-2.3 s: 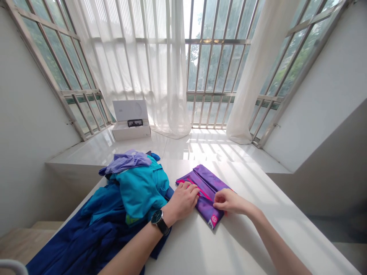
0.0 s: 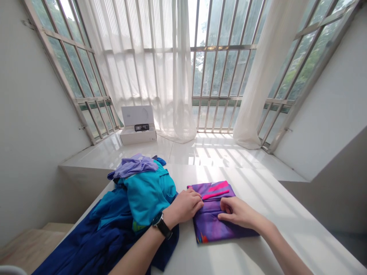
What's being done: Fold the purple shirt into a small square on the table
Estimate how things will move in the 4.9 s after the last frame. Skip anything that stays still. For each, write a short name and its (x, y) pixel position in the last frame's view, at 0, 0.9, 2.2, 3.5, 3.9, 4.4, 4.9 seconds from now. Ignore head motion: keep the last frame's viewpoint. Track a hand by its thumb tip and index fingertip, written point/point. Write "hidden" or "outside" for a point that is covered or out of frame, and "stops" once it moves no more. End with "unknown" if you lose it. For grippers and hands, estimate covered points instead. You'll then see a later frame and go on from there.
purple and pink shirt: (218, 210) (219, 212) (217, 213) (219, 219) stops
left hand: (203, 203)/(203, 207) (208, 213)/(202, 200) (193, 196)/(196, 199) (201, 200)/(199, 199) (201, 201)/(201, 200) stops
right hand: (220, 216)/(226, 215) (219, 200)/(218, 194) (213, 204)/(211, 197) (230, 202)/(223, 199) (228, 199)/(220, 199) (231, 204)/(223, 201) (234, 202)/(224, 199)

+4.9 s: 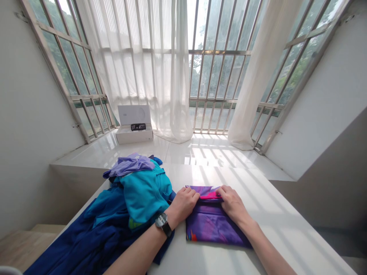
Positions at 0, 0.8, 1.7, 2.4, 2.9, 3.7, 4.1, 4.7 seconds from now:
left hand: (195, 199)/(197, 200) (195, 197)/(196, 199) (194, 198)/(196, 201) (194, 198)/(195, 200) (195, 199)/(194, 202) (196, 197)/(194, 200) (198, 197)/(198, 197) (204, 207)/(203, 194)
right hand: (227, 199)/(218, 197) (231, 202)/(222, 200) (231, 203)/(222, 200) (232, 202)/(225, 201) (234, 202)/(228, 201) (224, 191)/(224, 195) (222, 194)/(221, 195) (213, 198)/(212, 188)

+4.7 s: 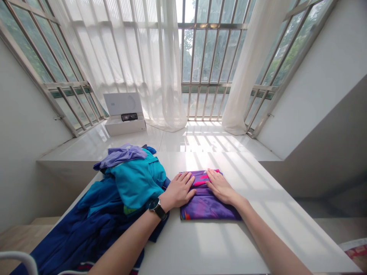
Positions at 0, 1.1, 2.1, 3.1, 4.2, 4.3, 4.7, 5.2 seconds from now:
left hand: (196, 190)/(196, 178) (194, 202)/(189, 197) (191, 194)/(186, 191) (191, 185)/(193, 185) (191, 187)/(189, 185) (190, 185)/(189, 186) stops
right hand: (206, 181)/(205, 172) (217, 206)/(221, 201) (213, 193)/(221, 193) (215, 184)/(213, 186) (214, 182)/(212, 185) (214, 183)/(212, 187) (215, 184)/(212, 186) (217, 184)/(214, 186)

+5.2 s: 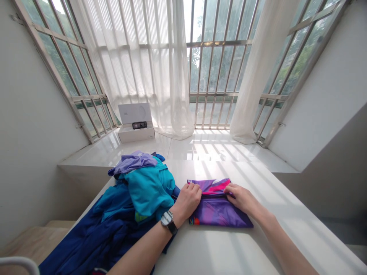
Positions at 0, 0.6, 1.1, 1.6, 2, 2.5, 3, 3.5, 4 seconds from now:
right hand: (228, 195)/(225, 197) (234, 195)/(229, 196) (242, 195)/(236, 197) (229, 192)/(228, 196) (227, 191)/(225, 196) (221, 196)/(222, 198) (222, 197)/(221, 200) stops

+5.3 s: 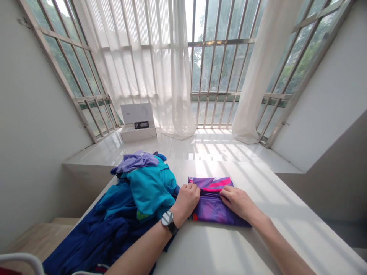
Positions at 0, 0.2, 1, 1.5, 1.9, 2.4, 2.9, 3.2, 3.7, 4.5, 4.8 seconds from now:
right hand: (223, 194)/(223, 200) (223, 194)/(223, 200) (228, 195)/(226, 200) (228, 193)/(225, 194) (227, 190)/(223, 193) (229, 189)/(226, 194) (229, 192)/(227, 198) (229, 195)/(227, 197) (225, 192)/(224, 195) (227, 193)/(226, 199) (226, 196)/(226, 198)

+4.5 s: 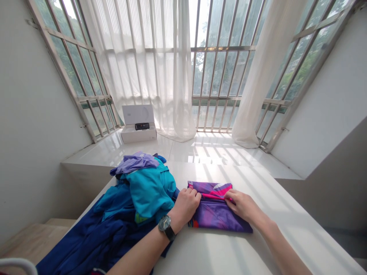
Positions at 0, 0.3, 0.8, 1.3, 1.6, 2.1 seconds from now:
right hand: (227, 198)/(226, 204) (226, 201)/(225, 203) (226, 201)/(226, 203) (226, 200)/(226, 203) (225, 201)/(226, 204) (209, 209)/(207, 191)

